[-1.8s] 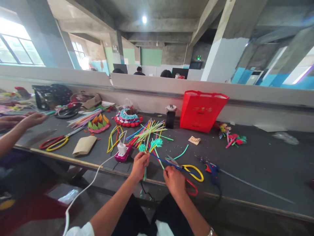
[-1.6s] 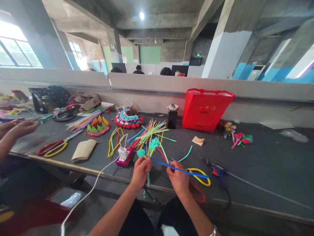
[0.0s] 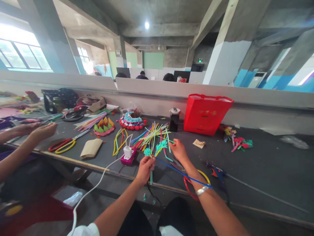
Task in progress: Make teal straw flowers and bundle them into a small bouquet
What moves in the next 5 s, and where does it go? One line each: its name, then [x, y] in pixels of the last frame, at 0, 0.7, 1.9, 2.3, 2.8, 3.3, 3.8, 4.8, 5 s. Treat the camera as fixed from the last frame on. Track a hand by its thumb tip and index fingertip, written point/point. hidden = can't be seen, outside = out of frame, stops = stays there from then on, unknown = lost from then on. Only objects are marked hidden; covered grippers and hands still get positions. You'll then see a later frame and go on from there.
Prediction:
teal straw flower bouquet: [154, 155] [165, 168] [172, 176] [171, 173] [170, 173] [170, 173] stops
long blue straw: [184, 174] [196, 203] [156, 144] [164, 138] [170, 136] [159, 137] [180, 136] [209, 213] [193, 218]
red and pale green straw pair: [166, 141] [165, 147] stops
left hand: [156, 158]/[155, 158] [167, 176]/[165, 176] [172, 182]/[171, 184] [170, 174]/[168, 178] [169, 174]/[166, 179] [169, 175]/[166, 181] [172, 177]/[170, 180] [168, 173]/[166, 179] [168, 174]/[166, 180]
right hand: [171, 141]/[172, 139] [170, 168]/[170, 172] [174, 177]/[175, 178] [173, 176]/[176, 182] [174, 183]/[171, 180] [186, 179]/[180, 172] [175, 172]/[175, 167] [176, 188]/[173, 183] [178, 185]/[175, 179]

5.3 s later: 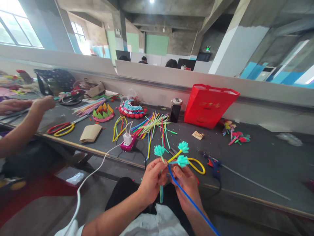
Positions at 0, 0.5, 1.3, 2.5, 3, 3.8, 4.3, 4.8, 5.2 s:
teal straw flower bouquet: [168, 161] [174, 166] [171, 168] [174, 170] [174, 171] [171, 169] [173, 173] [176, 171] [176, 172]
long blue straw: [191, 202] [192, 206] [195, 209] [190, 214] [186, 213] [198, 209] [196, 223] [195, 224] [200, 229]
left hand: [168, 163]/[165, 168] [173, 171]/[171, 178] [169, 168]/[167, 175] [174, 171]/[169, 179] [171, 172]/[171, 175] [169, 169]/[169, 173] [170, 175]/[166, 178] [167, 177]/[173, 175] [170, 175]/[171, 178]
right hand: [175, 168]/[173, 166] [176, 166]/[176, 165] [176, 181]/[174, 176] [172, 179]/[172, 177] [171, 175]/[172, 177] [171, 172]/[171, 172] [172, 176]/[171, 175] [174, 172]/[173, 175] [173, 177]/[171, 177]

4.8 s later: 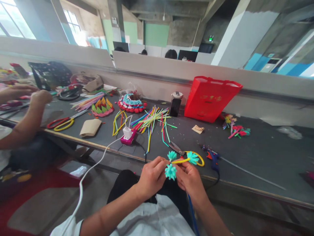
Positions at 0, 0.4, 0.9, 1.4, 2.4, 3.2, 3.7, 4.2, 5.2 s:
teal straw flower bouquet: [175, 163] [175, 164] [176, 170] [175, 171] [176, 172] [175, 168] [178, 176] [178, 184] [172, 160]
long blue straw: [192, 211] [197, 216] [211, 220] [214, 223] [191, 172] [179, 173] [178, 175] [176, 177] [175, 169]
left hand: [166, 169]/[172, 167] [169, 167]/[170, 170] [172, 173]/[170, 174] [173, 178]/[170, 177] [176, 178]/[172, 179] [172, 170]/[170, 172] [173, 180]/[173, 179] [175, 186]/[173, 187] [170, 164]/[167, 165]
right hand: [173, 164]/[172, 167] [172, 168]/[170, 169] [173, 174]/[170, 177] [173, 179]/[170, 178] [176, 166]/[178, 171] [183, 177]/[182, 183] [181, 174]/[179, 172] [180, 166]/[181, 168] [180, 175]/[180, 179]

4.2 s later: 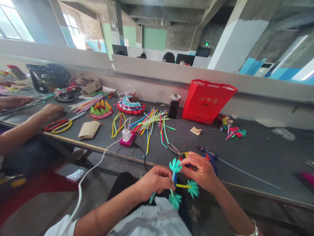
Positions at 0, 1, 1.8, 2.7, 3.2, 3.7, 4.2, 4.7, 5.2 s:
teal straw flower bouquet: [178, 185] [172, 161] [183, 187] [181, 182] [171, 163] [175, 168] [185, 191] [180, 170] [175, 164]
long blue straw: [176, 178] [174, 170] [180, 180] [195, 159] [172, 170] [178, 175] [180, 184] [178, 171] [178, 165]
left hand: [174, 188]/[173, 188] [170, 165]/[167, 167] [175, 190]/[176, 189] [178, 183]/[177, 187] [171, 162]/[166, 168] [172, 173]/[171, 178] [179, 190]/[179, 196] [179, 176]/[179, 181] [177, 167]/[175, 173]
right hand: [179, 167]/[180, 170] [180, 176]/[179, 180] [181, 173]/[182, 173] [184, 169]/[184, 169] [177, 178]/[176, 183] [183, 174]/[183, 176] [184, 169]/[186, 172] [185, 161]/[187, 164] [181, 159]/[182, 164]

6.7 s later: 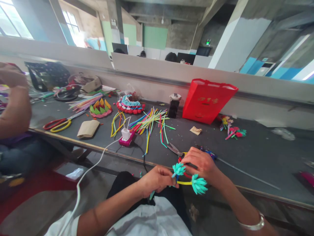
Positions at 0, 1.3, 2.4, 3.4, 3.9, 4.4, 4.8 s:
teal straw flower bouquet: [182, 180] [181, 184] [180, 169] [175, 166] [180, 176] [179, 168] [169, 159]
long blue straw: [178, 178] [177, 179] [178, 165] [174, 169] [179, 171] [178, 165] [173, 164]
left hand: [178, 182]/[178, 187] [174, 187]/[175, 191] [177, 170]/[178, 177] [171, 169]/[170, 174] [178, 180]/[179, 189] [177, 169]/[175, 177] [171, 159]/[169, 165]
right hand: [182, 166]/[181, 167] [178, 171]/[179, 174] [182, 154]/[183, 156] [183, 165]/[183, 168] [181, 163]/[181, 163] [182, 161]/[182, 162] [179, 171]/[177, 176]

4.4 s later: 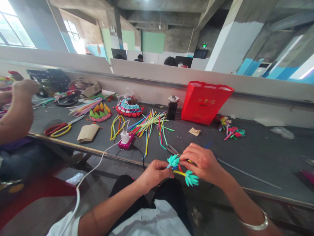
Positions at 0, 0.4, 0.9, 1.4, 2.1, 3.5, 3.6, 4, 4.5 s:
teal straw flower bouquet: [177, 170] [167, 160] [175, 173] [175, 175] [178, 188] [174, 180] [175, 182] [169, 172] [169, 166]
long blue straw: [177, 167] [172, 166] [175, 172] [176, 173] [178, 186] [174, 175] [175, 176] [175, 172] [174, 171]
left hand: [175, 171]/[174, 179] [170, 160]/[168, 166] [172, 176]/[171, 180] [172, 179]/[172, 187] [177, 192]/[177, 201] [173, 185]/[174, 192] [173, 187]/[175, 194] [172, 176]/[172, 183] [168, 169]/[169, 175]
right hand: [180, 162]/[180, 163] [177, 173]/[176, 177] [182, 171]/[182, 173] [180, 170]/[180, 172] [179, 178]/[180, 178] [176, 171]/[177, 171] [176, 173]/[177, 172] [174, 172]/[177, 173] [179, 172]/[179, 176]

